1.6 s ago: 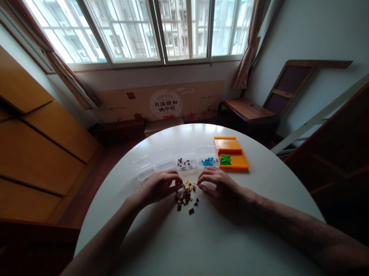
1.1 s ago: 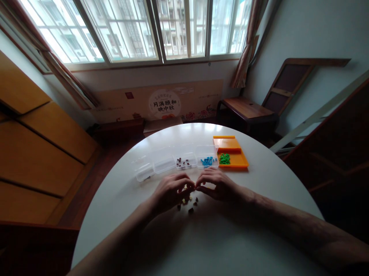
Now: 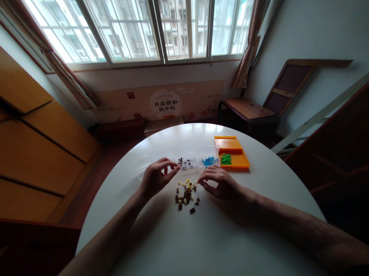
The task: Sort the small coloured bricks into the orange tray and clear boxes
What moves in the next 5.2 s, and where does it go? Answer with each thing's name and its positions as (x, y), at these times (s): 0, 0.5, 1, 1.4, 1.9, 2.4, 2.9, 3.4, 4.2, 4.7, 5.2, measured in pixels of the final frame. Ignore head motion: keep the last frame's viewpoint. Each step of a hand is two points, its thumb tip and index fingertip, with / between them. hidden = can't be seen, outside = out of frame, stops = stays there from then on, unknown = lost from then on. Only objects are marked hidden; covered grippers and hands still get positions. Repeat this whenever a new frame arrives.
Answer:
small brown brick: (178, 191) (178, 192) (195, 182) (199, 183) (198, 180) (190, 171) hidden hidden hidden hidden hidden
small brown brick: (176, 198) (176, 198) (176, 198) (176, 198) (176, 198) (176, 198) (176, 198) (176, 198) (177, 196) (193, 185) (197, 184)
left hand: (179, 168)/(178, 168) (178, 194)/(180, 194) (196, 184)/(194, 183) (199, 184)/(197, 183) (198, 183)/(198, 181) (189, 173)/(190, 172) (178, 168)/(179, 168) (177, 187)/(176, 186) (178, 197)/(178, 200) (191, 186)/(192, 189) (195, 187)/(196, 185)

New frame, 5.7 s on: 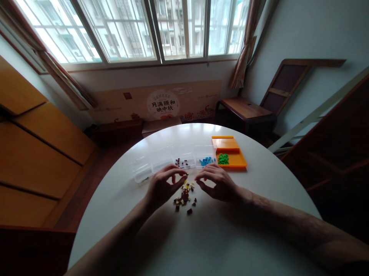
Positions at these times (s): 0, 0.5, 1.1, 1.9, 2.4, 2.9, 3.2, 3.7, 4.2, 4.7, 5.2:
small brown brick: (175, 202) (175, 202) (175, 202) (191, 185) (194, 185) (194, 185) (181, 165) hidden hidden hidden hidden
left hand: (185, 178)/(186, 176) (174, 168)/(174, 167) (171, 202)/(174, 200) (191, 186)/(191, 188) (193, 188)/(193, 188) (193, 187)/(193, 186) (179, 168)/(180, 167) (175, 173)/(176, 174) (174, 203)/(175, 203) (176, 207)/(178, 209) (181, 206)/(182, 208)
right hand: (198, 182)/(197, 183) (200, 183)/(198, 185) (200, 185)/(198, 187) (195, 193)/(193, 188) (196, 187)/(197, 186) (196, 187)/(197, 186) (198, 185)/(196, 186) (199, 186)/(197, 188) (198, 189)/(196, 190) stops

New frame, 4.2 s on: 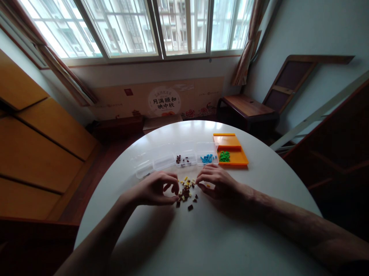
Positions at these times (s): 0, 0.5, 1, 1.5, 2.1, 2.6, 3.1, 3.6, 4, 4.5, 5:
small brown brick: (178, 204) (180, 203) (185, 202) (188, 199) (195, 184) (197, 183) (180, 161) hidden hidden hidden hidden
left hand: (176, 198)/(176, 198) (177, 202)/(180, 205) (182, 201)/(184, 204) (184, 201)/(188, 204) (196, 186)/(194, 188) (195, 187)/(196, 185) (179, 164)/(179, 163) (173, 164)/(173, 165) (180, 198)/(182, 194) (182, 193)/(184, 194) (186, 193)/(187, 191)

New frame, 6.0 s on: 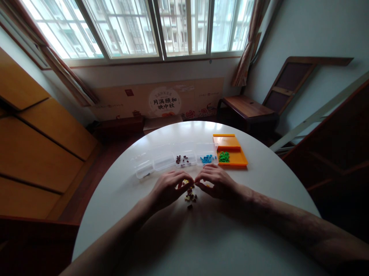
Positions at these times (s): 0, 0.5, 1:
small brown brick: (194, 182) (183, 167) hidden
left hand: (192, 184)/(191, 185) (182, 168)/(182, 169) (176, 168)/(174, 171)

